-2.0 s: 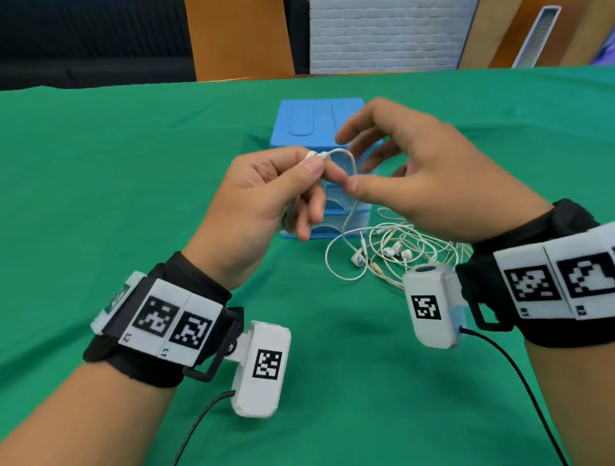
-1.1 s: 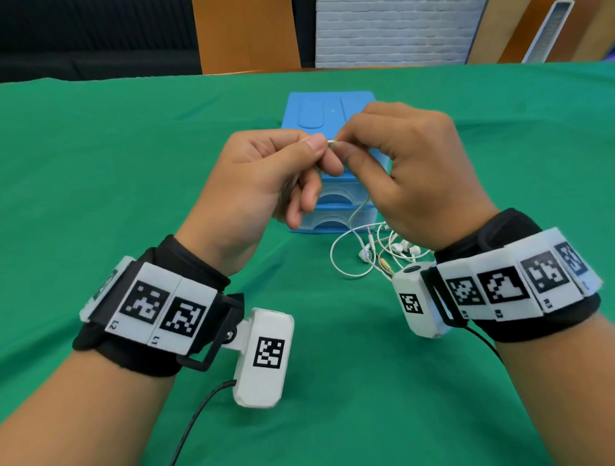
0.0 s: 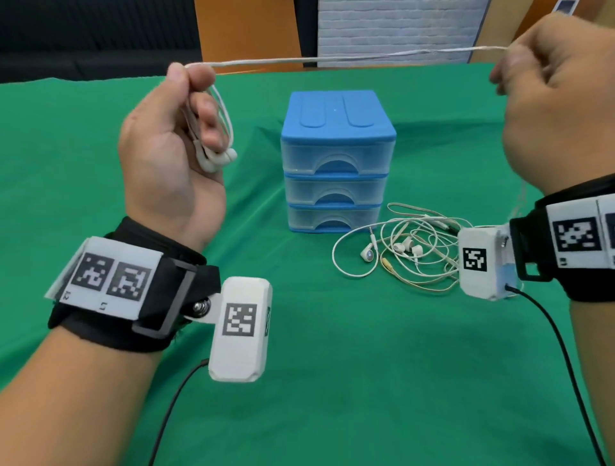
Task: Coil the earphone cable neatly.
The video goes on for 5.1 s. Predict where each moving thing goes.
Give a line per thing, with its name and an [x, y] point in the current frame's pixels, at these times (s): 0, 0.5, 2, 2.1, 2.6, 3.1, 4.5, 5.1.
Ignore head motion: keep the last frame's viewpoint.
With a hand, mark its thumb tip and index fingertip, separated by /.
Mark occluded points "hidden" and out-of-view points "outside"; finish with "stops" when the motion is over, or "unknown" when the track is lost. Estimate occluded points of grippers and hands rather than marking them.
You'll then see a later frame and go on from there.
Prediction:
white round-cable earphones: [219, 120] [328, 138] [313, 130] [311, 128] [212, 119] [261, 146] [345, 165] [327, 168]
left hand: [181, 73]/[209, 80] [310, 130]/[327, 162] [302, 121]/[322, 152] [298, 118]/[319, 147] [181, 60]/[210, 56] [261, 111]/[264, 86] [342, 173]/[355, 185] [328, 172]/[336, 196]
right hand: [523, 35]/[501, 66] [327, 152]/[332, 154] [340, 134]/[342, 140] [351, 132]/[350, 141] [399, 138]/[399, 153] [333, 221]/[343, 251] [372, 139]/[375, 168] [358, 158]/[357, 187]

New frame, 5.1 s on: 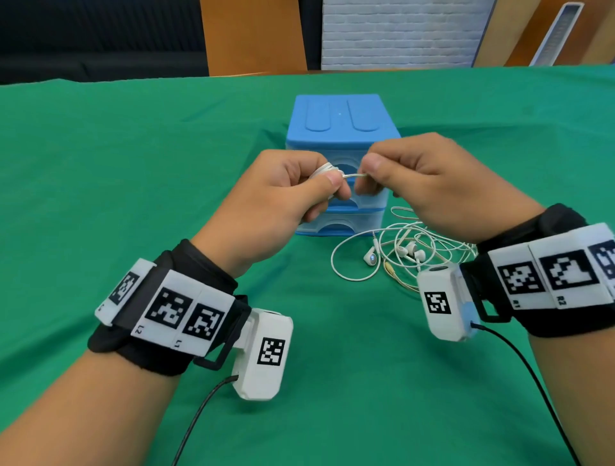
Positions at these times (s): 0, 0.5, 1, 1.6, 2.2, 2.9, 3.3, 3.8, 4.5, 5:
white round-cable earphones: [332, 172] [340, 173] [327, 181] [319, 186] [337, 188] [335, 183] [332, 188] [337, 186] [328, 187] [322, 180]
left hand: [333, 176]/[340, 200] [330, 165]/[342, 195] [314, 154]/[327, 175] [311, 152]/[325, 175] [331, 176]/[328, 165] [320, 165]/[326, 153] [320, 169]/[325, 160] [322, 171]/[328, 157] [315, 170]/[319, 157] [307, 165]/[313, 155]
right hand: [363, 163]/[361, 191] [353, 168]/[355, 177] [349, 163]/[335, 177] [334, 156]/[339, 184] [351, 164]/[362, 188] [354, 179]/[352, 185] [348, 169]/[339, 175] [352, 170]/[356, 144] [341, 197]/[344, 168] [347, 204]/[344, 179]

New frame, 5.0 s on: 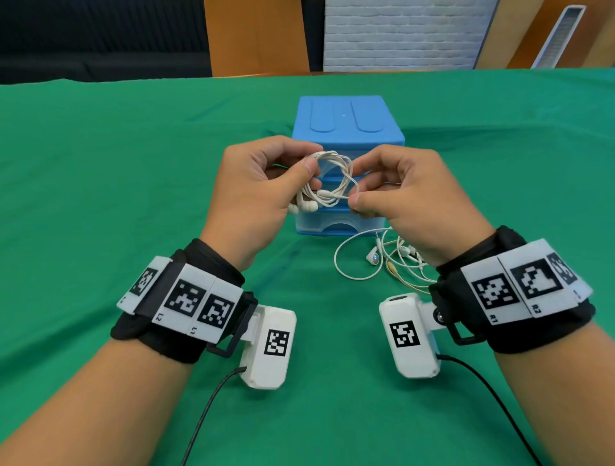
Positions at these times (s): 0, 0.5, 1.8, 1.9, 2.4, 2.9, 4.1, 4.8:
white round-cable earphones: [326, 181] [326, 191] [296, 291] [296, 292] [311, 293] stops
beige flat-cable earphones: [402, 266] [402, 266] [402, 266] [402, 266] [402, 266] [404, 267] [448, 238] [401, 171]
left hand: [312, 165]/[317, 156] [315, 173]/[318, 164] [298, 268]/[293, 263] [299, 266]/[294, 263] [342, 248]/[336, 246] [367, 291]/[373, 283] [330, 111]/[344, 145] [364, 125]/[390, 155]
right hand: [351, 204]/[348, 179] [345, 197]/[339, 183] [311, 269]/[316, 267] [312, 264]/[316, 264] [370, 226]/[374, 226] [414, 281]/[420, 278] [420, 140]/[428, 159] [411, 143]/[421, 190]

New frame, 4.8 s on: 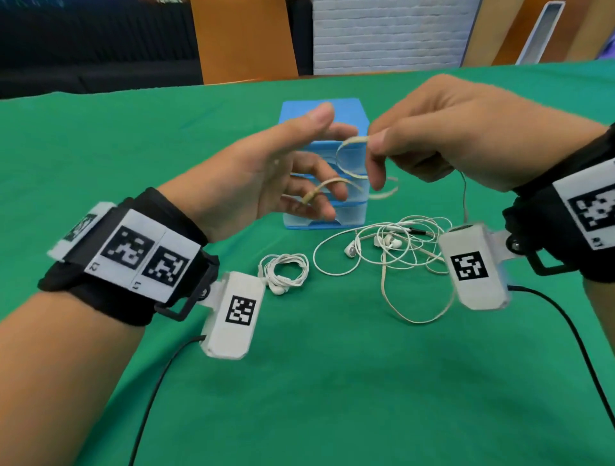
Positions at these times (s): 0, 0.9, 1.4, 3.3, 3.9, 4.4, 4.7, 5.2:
beige flat-cable earphones: [360, 163] [305, 33] [336, 130] [299, 37] [377, 101] [428, 103] [416, 172] [393, 179]
left hand: [326, 125]/[356, 151] [220, 39]/[251, 78] [350, 109]/[361, 118] outside/[201, 24] [327, 40]/[352, 21] [375, 88]/[402, 67] [386, 124]/[410, 96] [390, 117]/[405, 133]
right hand: [368, 140]/[380, 179] [454, 57]/[453, 102] [343, 149]/[337, 157] [438, 112]/[438, 131] [417, 125]/[412, 159] [467, 94]/[471, 114] [432, 108]/[426, 146] [436, 122]/[422, 132]

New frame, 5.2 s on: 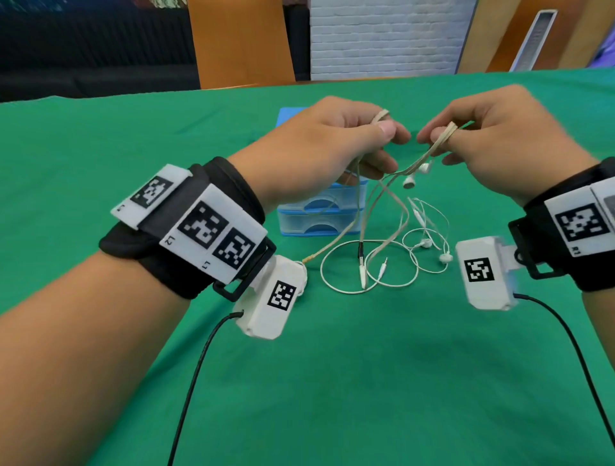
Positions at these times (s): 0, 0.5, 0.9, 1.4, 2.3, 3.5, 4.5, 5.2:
beige flat-cable earphones: [389, 187] [413, 206] [376, 227] [347, 232] [314, 163] [310, 152] [338, 138] [295, 145]
left hand: [386, 127]/[402, 143] [432, 142]/[400, 182] [369, 164]/[377, 121] [325, 155]/[325, 196] [241, 144]/[235, 168] [256, 137]/[250, 158] [321, 145]/[320, 178] [291, 114]/[309, 88]
right hand: [433, 131]/[418, 140] [467, 119]/[425, 109] [394, 126]/[371, 157] [348, 177]/[344, 168] [359, 186]/[365, 191] [361, 170]/[367, 168] [349, 135]/[339, 153] [312, 178]/[326, 210]

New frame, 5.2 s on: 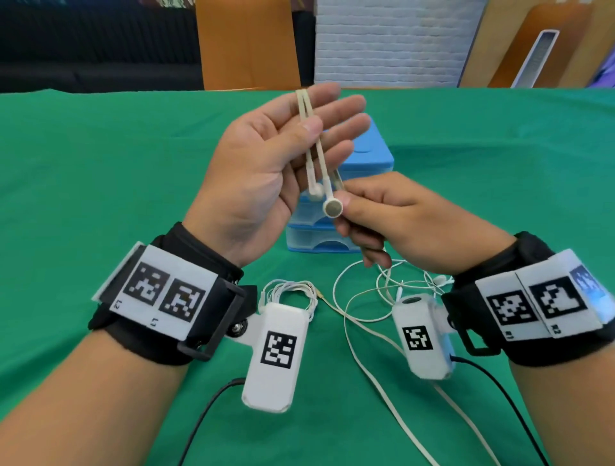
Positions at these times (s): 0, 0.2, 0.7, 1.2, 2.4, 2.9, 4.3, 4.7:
beige flat-cable earphones: [315, 159] [309, 157] [355, 182] [362, 189] [296, 153] [322, 158] [349, 149] [338, 165]
left hand: [314, 124]/[335, 96] [312, 147]/[322, 105] [339, 200]/[379, 203] [360, 195]/[381, 216] [305, 135]/[337, 126] [331, 154]/[363, 128] [334, 158]/[356, 174] [345, 163]/[352, 193]
right hand: [331, 196]/[346, 232] [329, 214]/[355, 252] [375, 163]/[399, 200] [380, 169]/[380, 190] [392, 162]/[393, 200] [374, 159]/[365, 121] [379, 124]/[387, 174] [359, 147]/[363, 192]

